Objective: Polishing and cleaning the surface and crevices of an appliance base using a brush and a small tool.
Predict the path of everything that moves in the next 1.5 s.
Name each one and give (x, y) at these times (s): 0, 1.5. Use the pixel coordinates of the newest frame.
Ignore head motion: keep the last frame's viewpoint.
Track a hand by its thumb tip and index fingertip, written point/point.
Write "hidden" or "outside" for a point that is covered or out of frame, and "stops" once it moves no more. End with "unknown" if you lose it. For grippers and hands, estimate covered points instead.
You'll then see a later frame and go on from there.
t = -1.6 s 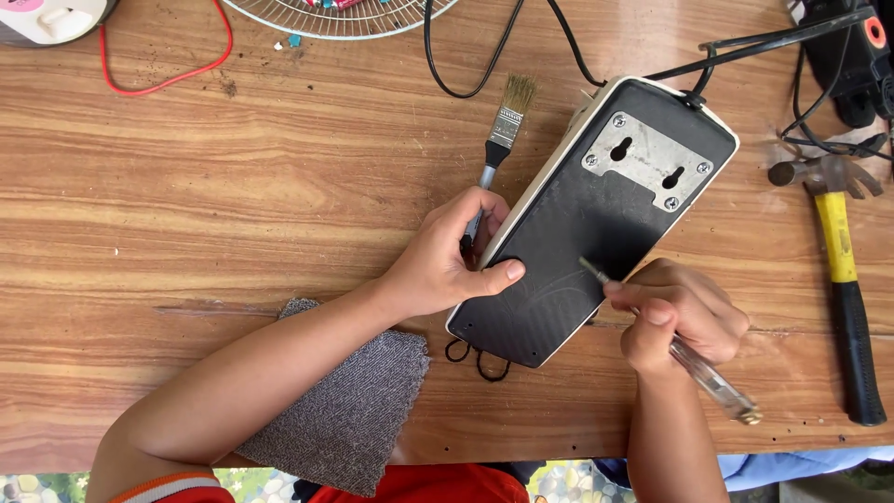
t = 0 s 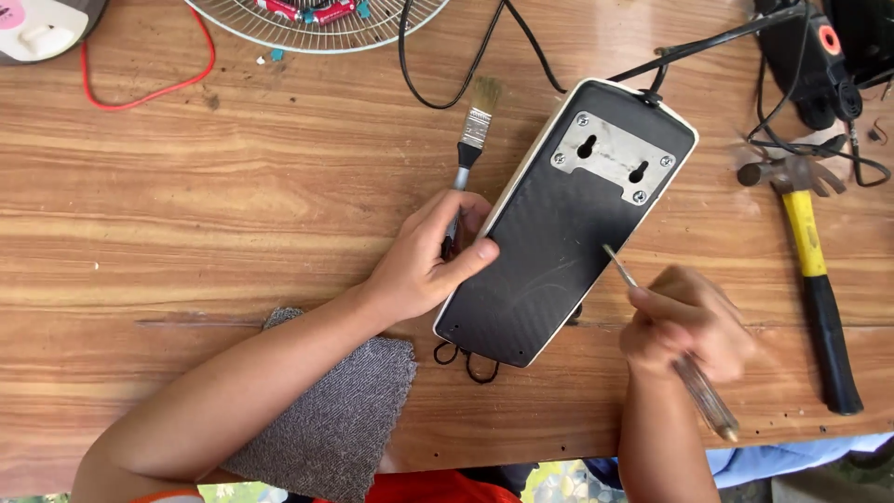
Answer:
black-handled paintbrush: (467, 159) (508, 254)
clear-handled tester screwdriver: (673, 349) (670, 198)
left hand: (499, 248)/(492, 224) (473, 255)/(491, 234)
right hand: (678, 336)/(650, 308) (668, 203)/(667, 177)

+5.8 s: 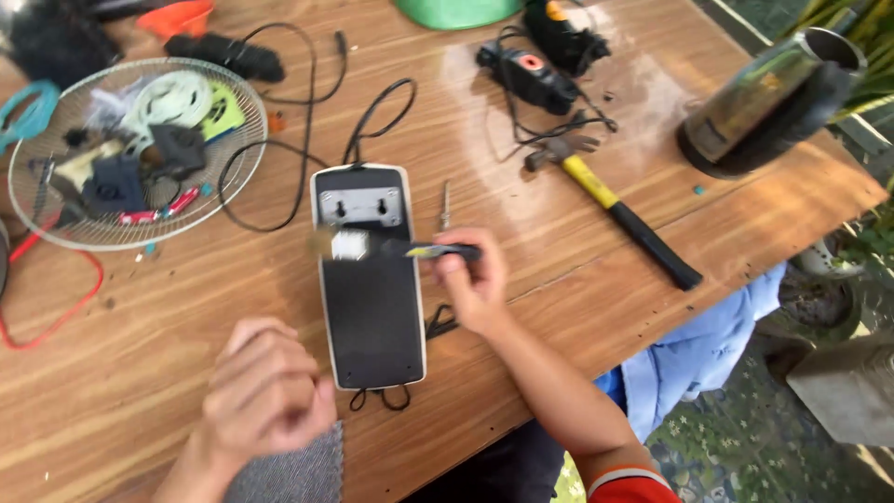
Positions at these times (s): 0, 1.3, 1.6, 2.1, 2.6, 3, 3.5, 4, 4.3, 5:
black-handled paintbrush: (398, 249) (410, 275) (420, 299) (406, 300) (356, 320) (331, 290) (373, 248) (415, 183) (404, 254) (367, 217)
left hand: (332, 387)/(302, 407) (302, 299)/(295, 305) (294, 300)/(293, 309) (295, 303)/(296, 310) (302, 311)/(301, 314) (300, 306)/(299, 311) (307, 308)/(308, 311) (313, 317)/(314, 317) (317, 317)/(315, 318) (321, 319)/(318, 317)
right hand: (447, 261)/(442, 246) (463, 250)/(450, 251) (459, 261)/(447, 272) (451, 261)/(439, 268) (387, 279)/(384, 282) (340, 287)/(342, 278) (387, 227)/(386, 223) (445, 169)/(450, 168) (422, 237)/(418, 229) (387, 197)/(388, 202)

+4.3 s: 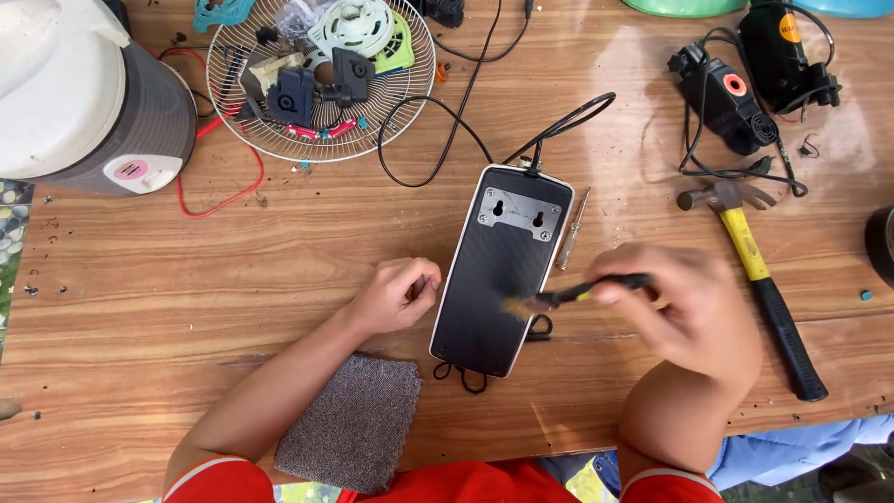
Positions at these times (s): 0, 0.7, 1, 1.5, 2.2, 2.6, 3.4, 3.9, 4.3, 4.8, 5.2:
black-handled paintbrush: (573, 293) (549, 244) (568, 234) (560, 241) (550, 262) (555, 256) (576, 255) (608, 243) (583, 273) (569, 266) (562, 316)
left hand: (433, 283)/(434, 285) (436, 287)/(436, 285) (437, 287)/(438, 289) (440, 300)/(441, 284) (445, 306)/(441, 288) (446, 306)/(439, 295) stops
right hand: (601, 288)/(594, 274) (580, 235)/(575, 237) (601, 220)/(599, 222) (603, 214)/(602, 225) (596, 233)/(596, 236) (597, 234)/(593, 235) (601, 254)/(602, 248) (629, 253)/(628, 245) (602, 276)/(612, 266) (584, 304)/(612, 286) (591, 320)/(620, 301)

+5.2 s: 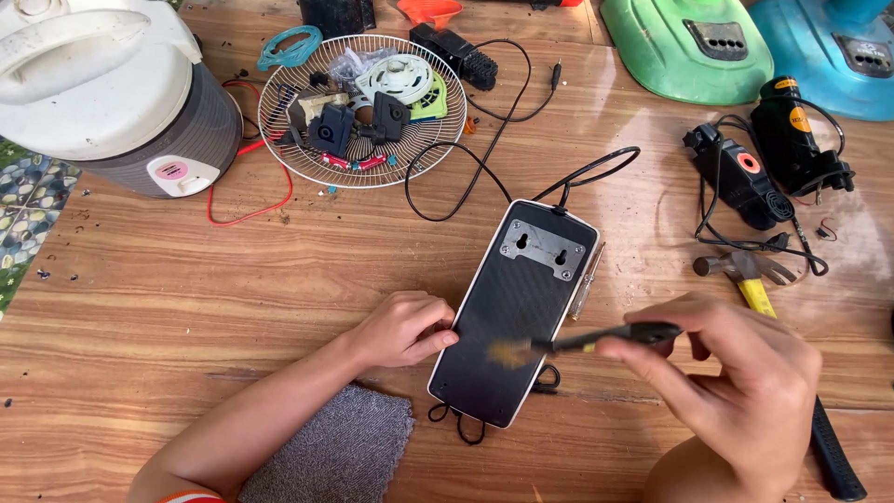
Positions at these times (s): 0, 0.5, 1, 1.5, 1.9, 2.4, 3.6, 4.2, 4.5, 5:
black-handled paintbrush: (576, 342) (576, 347) (568, 359) (567, 311) (566, 309) (562, 288) (601, 263) (557, 302) (555, 280) (629, 273)
left hand: (457, 336)/(444, 327) (456, 337)/(444, 328) (456, 337)/(444, 328) (458, 340)/(444, 331) (458, 339)/(443, 329) (458, 338)/(443, 329) (459, 340)/(445, 331) (459, 339)/(445, 330) (461, 340)/(446, 330) (473, 347)/(466, 326)
right hand: (607, 349)/(639, 330) (601, 338)/(644, 327) (597, 333)/(640, 327) (591, 320)/(630, 308) (581, 318)/(607, 301) (570, 325)/(614, 324) (584, 317)/(633, 318) (595, 305)/(617, 292) (584, 289)/(598, 280) (690, 279)/(702, 277)

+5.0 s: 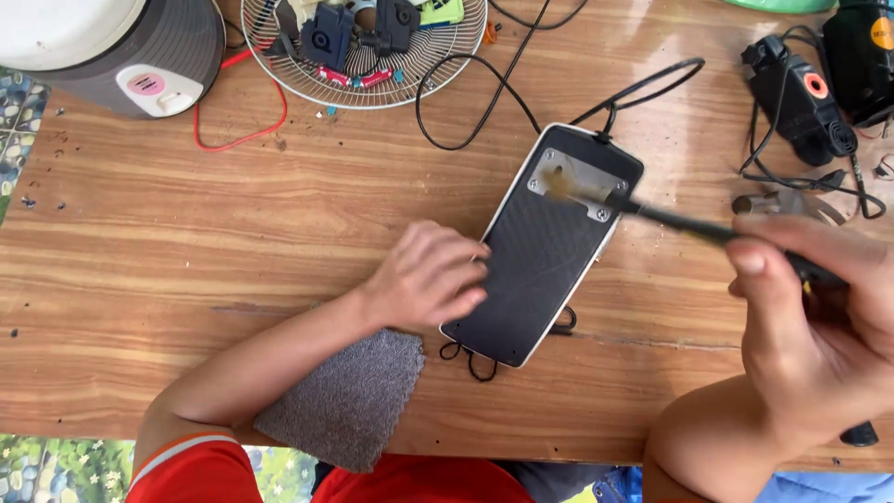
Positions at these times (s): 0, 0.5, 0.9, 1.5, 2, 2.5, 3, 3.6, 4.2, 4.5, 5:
black, white and blue wall fan base: (542, 245) (510, 237) (447, 208) (432, 213) (407, 213) (403, 212) (404, 210) (405, 210) (406, 210) (410, 210) (459, 223)
black-handled paintbrush: (677, 222) (755, 168) (711, 187) (600, 218) (480, 213) (474, 208) (476, 206) (469, 218) (469, 199) (519, 177) (593, 210)
left hand: (487, 297)/(481, 275) (536, 318)/(533, 270) (455, 249)/(431, 183) (433, 277)/(403, 196) (373, 265)/(365, 191) (374, 267)/(365, 192) (374, 268)/(367, 191) (375, 267)/(367, 190) (375, 266)/(367, 190) (375, 268)/(372, 193) (414, 288)/(413, 226)
right hand: (755, 231)/(770, 229) (873, 228)/(834, 228) (783, 214)/(768, 201) (612, 208)/(626, 200) (503, 220)/(499, 212) (505, 220)/(498, 213) (498, 216)/(494, 211) (501, 223)/(495, 218) (503, 218)/(492, 211) (536, 213)/(534, 191) (609, 185)/(609, 195)

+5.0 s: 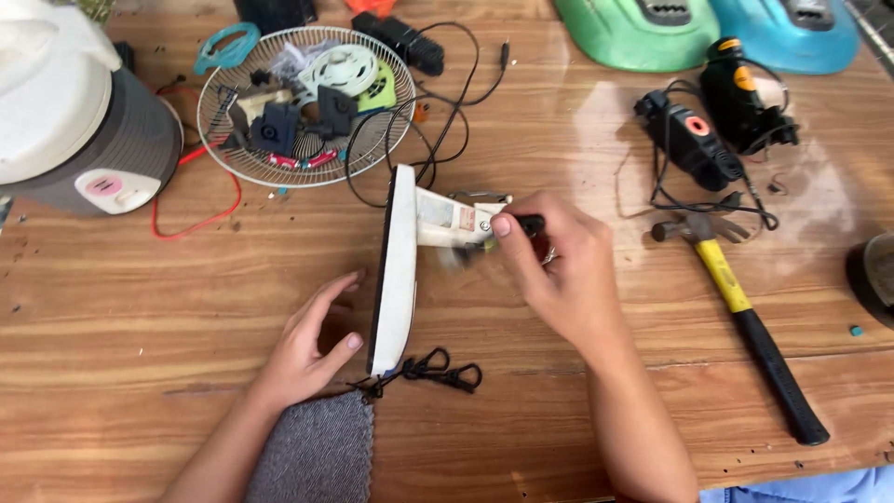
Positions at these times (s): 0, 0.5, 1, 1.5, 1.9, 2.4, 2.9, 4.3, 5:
black, white and blue wall fan base: (397, 268) (399, 267) (398, 269) (387, 281) (403, 276) (417, 284) (417, 285) (427, 278) (411, 285)
black-handled paintbrush: (489, 240) (428, 271) (435, 276) (461, 269) (524, 306) (437, 321) (450, 309) (482, 239) (503, 226)
left hand: (359, 334)/(354, 276) (373, 335)/(362, 276) (387, 337)/(361, 265) (375, 332)/(324, 256) (380, 347)/(340, 262) (388, 365)/(357, 273) (380, 376)/(355, 275) (369, 361)/(370, 279) (384, 354)/(362, 273)
right hand: (497, 218)/(502, 226) (383, 288)/(418, 291) (396, 300)/(406, 272) (431, 288)/(439, 265) (585, 261)/(534, 277) (452, 329)/(438, 310) (465, 338)/(453, 312) (533, 230)/(513, 236) (533, 215)/(518, 222)

